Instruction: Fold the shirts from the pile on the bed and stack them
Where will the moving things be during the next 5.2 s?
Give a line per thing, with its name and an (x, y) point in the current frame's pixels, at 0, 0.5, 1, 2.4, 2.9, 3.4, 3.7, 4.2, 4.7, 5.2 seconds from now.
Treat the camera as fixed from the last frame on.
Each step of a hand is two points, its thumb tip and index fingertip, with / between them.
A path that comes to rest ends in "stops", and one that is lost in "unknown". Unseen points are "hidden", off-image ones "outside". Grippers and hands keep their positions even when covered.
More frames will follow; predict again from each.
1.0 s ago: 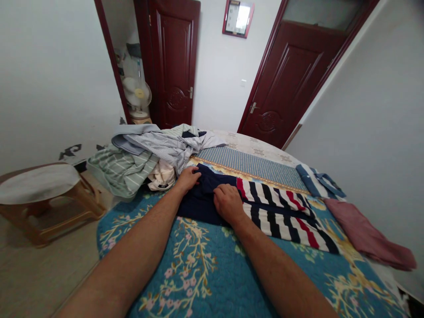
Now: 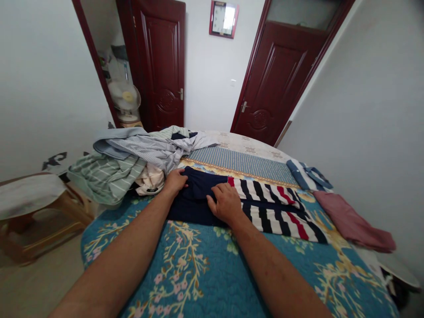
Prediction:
left hand: (188, 178)/(186, 170) (194, 180)/(186, 167) (186, 183)/(191, 169) (214, 185)/(213, 177) (211, 191)/(205, 176) (214, 191)/(203, 176) (214, 190)/(204, 176) (214, 190)/(203, 176) (213, 190)/(203, 175) (217, 200)/(217, 188)
right hand: (209, 196)/(212, 193) (220, 195)/(223, 190) (219, 195)/(219, 194) (292, 184)/(295, 185) unknown

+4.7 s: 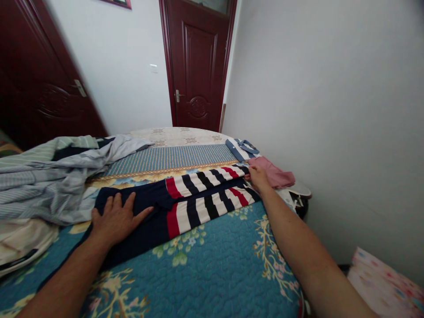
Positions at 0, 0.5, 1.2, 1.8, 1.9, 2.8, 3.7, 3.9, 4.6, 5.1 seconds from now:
navy shirt with red and white stripes: (182, 200) (180, 201) (178, 202) (178, 204) (179, 204) (164, 211) (165, 213) (165, 212) (166, 211) (162, 213)
left hand: (149, 206)/(132, 194) (154, 217)/(152, 202) (144, 209)/(148, 207) (142, 219)/(142, 218) (145, 223)/(144, 217) (122, 236)/(130, 227) (118, 234)/(128, 229) (106, 236)/(115, 233) (107, 200)/(92, 191) (93, 206)/(94, 197)
right hand: (248, 169)/(246, 169) (246, 173)/(244, 173) (241, 182)/(238, 177) (247, 177)/(243, 178) (244, 176)/(240, 174) (164, 216)/(165, 201) (171, 210)/(168, 211) (173, 210)/(170, 210) (164, 215)/(165, 217) (166, 215)/(164, 217)

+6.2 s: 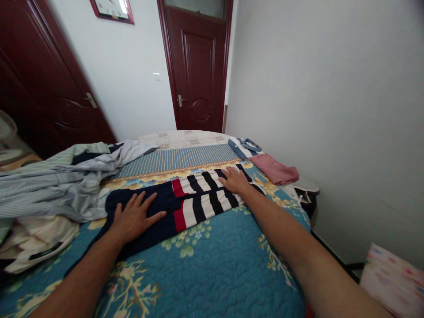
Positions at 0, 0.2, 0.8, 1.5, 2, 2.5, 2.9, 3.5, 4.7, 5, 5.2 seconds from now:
navy shirt with red and white stripes: (184, 198) (183, 199) (187, 195) (184, 197) (185, 198) (184, 200) (181, 202) (180, 203) (170, 207) (154, 206) (156, 205)
left hand: (163, 212)/(156, 194) (163, 212)/(156, 194) (187, 217)/(186, 197) (168, 209)/(166, 190) (153, 211)/(154, 206) (149, 207)/(153, 205) (159, 214)/(164, 201) (163, 215)/(171, 204) (162, 216)/(170, 203) (191, 227)/(198, 206) (195, 232)/(201, 213)
right hand: (219, 178)/(222, 170) (230, 173)/(232, 168) (209, 188)/(210, 178) (249, 172)/(252, 174) (245, 176)/(250, 179) (246, 178)/(248, 183) (246, 177)/(248, 182) (233, 167)/(233, 171) (198, 181)/(191, 181) (199, 199)/(200, 187) (198, 198)/(200, 186)

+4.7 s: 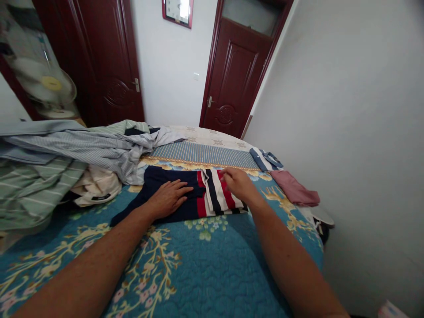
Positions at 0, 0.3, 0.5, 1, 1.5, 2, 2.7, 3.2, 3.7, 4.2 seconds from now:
navy shirt with red and white stripes: (195, 193) (181, 188) (182, 187) (182, 187) (183, 190) (182, 193) (195, 195) (203, 195) (213, 195) (206, 195)
left hand: (186, 198)/(193, 189) (212, 215)/(221, 199) (213, 221)/(220, 206) (208, 220)/(217, 211) (210, 222)/(217, 211) (208, 222)/(213, 215) (189, 198)/(185, 198) (189, 200)/(194, 198) (190, 204)/(201, 195) (187, 197)/(197, 196)
right hand: (225, 177)/(218, 175) (219, 193)/(220, 183) (218, 192)/(221, 182) (220, 175)/(225, 170) (230, 172)/(228, 172) (234, 193)/(234, 187) (231, 187)/(231, 190) (244, 186)/(244, 188) (252, 185)/(250, 182) (228, 173)/(226, 172)

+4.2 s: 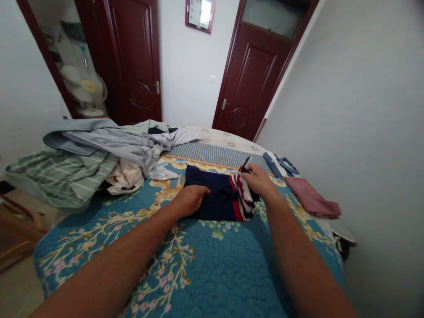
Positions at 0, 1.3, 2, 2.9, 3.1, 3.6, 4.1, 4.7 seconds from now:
navy shirt with red and white stripes: (220, 194) (212, 193) (213, 192) (197, 193) (183, 193) (182, 188) (187, 192) (188, 192)
left hand: (202, 194)/(210, 194) (209, 210)/(208, 207) (208, 211)/(208, 207) (189, 167)/(192, 176) (183, 165)/(188, 180) (179, 172)/(180, 163) (187, 180)/(187, 173) (186, 180)/(185, 173)
right hand: (243, 175)/(241, 173) (218, 180)/(221, 175) (233, 192)/(237, 182) (210, 173)/(211, 164) (183, 177)/(182, 169) (181, 193)/(181, 182) (184, 207)/(193, 188) (195, 184)/(197, 173)

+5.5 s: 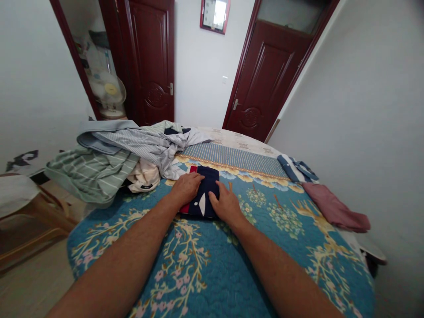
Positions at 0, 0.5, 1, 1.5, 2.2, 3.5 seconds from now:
navy shirt with red and white stripes: (203, 191) (216, 187) (223, 194) (225, 198) (227, 196) (223, 196)
left hand: (199, 182)/(204, 178) (210, 172)/(213, 167) (208, 177)/(207, 177) (209, 183)/(204, 184) (211, 186)/(212, 185) (209, 181)/(206, 170)
right hand: (211, 192)/(216, 181) (222, 187)/(215, 172) (230, 217)/(223, 217) (251, 197)/(250, 189) (248, 193)/(248, 188) (240, 197)/(241, 188)

